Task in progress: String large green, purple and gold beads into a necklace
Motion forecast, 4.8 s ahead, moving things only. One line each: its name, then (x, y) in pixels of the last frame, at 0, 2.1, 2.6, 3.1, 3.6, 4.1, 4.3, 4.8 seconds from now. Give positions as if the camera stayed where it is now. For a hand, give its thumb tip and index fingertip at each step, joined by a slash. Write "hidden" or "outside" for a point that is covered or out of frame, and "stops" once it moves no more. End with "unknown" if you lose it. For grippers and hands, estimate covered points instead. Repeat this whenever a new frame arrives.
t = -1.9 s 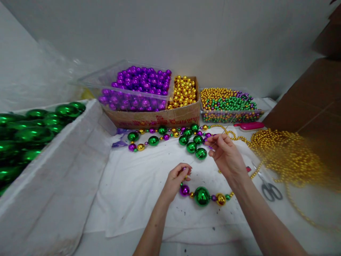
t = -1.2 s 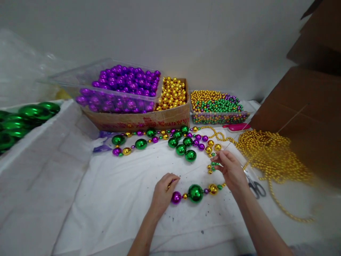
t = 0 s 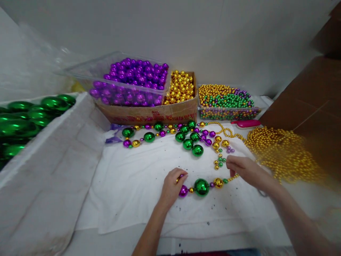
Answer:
long beading needle: (220, 161) hidden hidden (242, 161) (251, 159) (233, 170) (220, 173) (211, 179)
large green bead: (198, 151) (198, 151) (198, 151) (198, 151) (199, 153) (189, 165) (185, 166) (185, 169)

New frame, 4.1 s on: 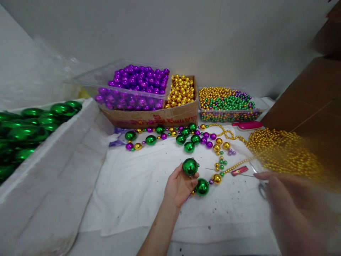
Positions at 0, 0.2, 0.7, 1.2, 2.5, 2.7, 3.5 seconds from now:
long beading needle: (232, 172) (219, 176) (209, 181) (206, 180) (189, 190) (184, 192) (185, 183)
large green bead: (190, 168) (185, 169) (186, 172) (191, 173) (182, 179) stops
left hand: (184, 164)/(192, 162) (181, 165)/(188, 166) (182, 168)/(192, 167) (186, 168)/(196, 167) (173, 173)/(185, 176) stops
right hand: (268, 179)/(267, 179) (255, 185)/(249, 179) (239, 196)/(230, 187) (225, 194)/(219, 185) (206, 207)/(195, 195) (201, 206)/(190, 200) (193, 195)/(184, 191)

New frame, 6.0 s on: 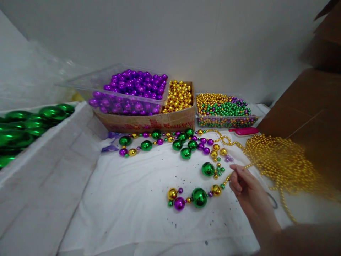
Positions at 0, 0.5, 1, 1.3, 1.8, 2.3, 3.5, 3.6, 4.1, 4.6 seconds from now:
long beading needle: (221, 164) (218, 167) (236, 165) (246, 164) (242, 166) (243, 150) (299, 124) (276, 138) (263, 159) hidden
medium gold bead: (214, 154) (214, 154) (214, 154) (214, 154) (216, 152) (171, 171) (203, 162) (205, 162) (205, 164) (205, 165)
small gold bead: hidden hidden hidden hidden hidden hidden hidden hidden (214, 156) (198, 167)

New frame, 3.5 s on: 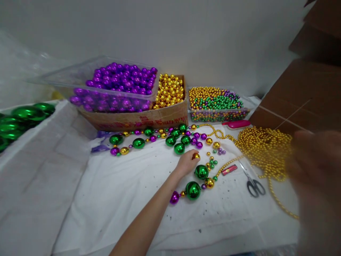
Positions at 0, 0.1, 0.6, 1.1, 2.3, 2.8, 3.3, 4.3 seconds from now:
long beading needle: (280, 117) (259, 132) (249, 152) hidden (193, 169) (212, 160) (224, 152) (212, 178)
small gold bead: hidden hidden (207, 150) (191, 163) (203, 173) (223, 182) stops
medium purple bead: (199, 145) (199, 145) (199, 145) (199, 145) (199, 145) (199, 145) (199, 145) (182, 164)
left hand: (198, 159)/(200, 155) (200, 160)/(202, 155) (209, 154)/(210, 154) (191, 162)/(195, 159) (198, 173)/(198, 171) (215, 157)/(215, 161) (222, 149)/(223, 153) (177, 158)/(183, 162)
right hand: (322, 143)/(321, 140) (323, 152)/(314, 148) (291, 155)/(286, 156) unknown

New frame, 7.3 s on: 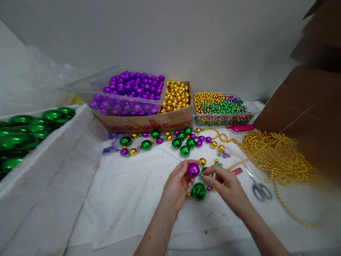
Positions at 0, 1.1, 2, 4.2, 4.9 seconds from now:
partly strung bead necklace: (199, 191) (199, 191) (198, 193) (199, 192) (218, 195)
long beading needle: (181, 162) (226, 97) (161, 117) (238, 163) (214, 165)
large green bead: (206, 174) (206, 174) hidden (167, 178) (167, 189)
medium purple bead: (193, 170) (243, 115) (200, 154) (165, 165) (168, 171)
left hand: (190, 164)/(195, 162) (186, 151)/(184, 156) (198, 162)/(200, 148) (172, 165)/(171, 161) (174, 174)/(174, 169)
right hand: (206, 176)/(204, 175) (260, 96)/(255, 100) (195, 143)/(194, 143) (241, 162)/(234, 160) (227, 179)/(224, 179)

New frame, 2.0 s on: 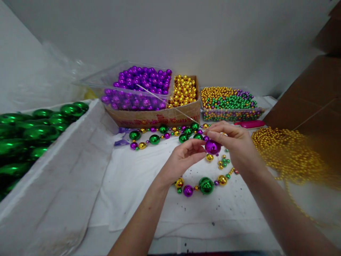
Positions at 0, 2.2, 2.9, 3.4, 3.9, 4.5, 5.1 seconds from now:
partly strung bead necklace: (206, 186) (206, 185) (224, 189) stops
long beading needle: (173, 109) (248, 158) (221, 160) (232, 162) (243, 162) (250, 158) (233, 166)
large green bead: hidden (175, 170) (175, 181) stops
medium purple bead: (213, 146) (173, 158) (176, 164) (178, 168) stops
small green bead: hidden hidden hidden hidden (229, 158) (230, 158) (208, 162)
left hand: (209, 155)/(210, 142) (180, 158)/(178, 155) (182, 167)/(182, 162) (208, 165)/(211, 165) (224, 160)/(227, 162) (227, 161)/(228, 160) (207, 163)/(208, 162)
right hand: (206, 135)/(205, 136) (251, 157)/(244, 155) (235, 174)/(231, 174) (255, 160)/(253, 162) (267, 166)/(267, 167) (281, 167)/(278, 169) (268, 174)/(263, 172)

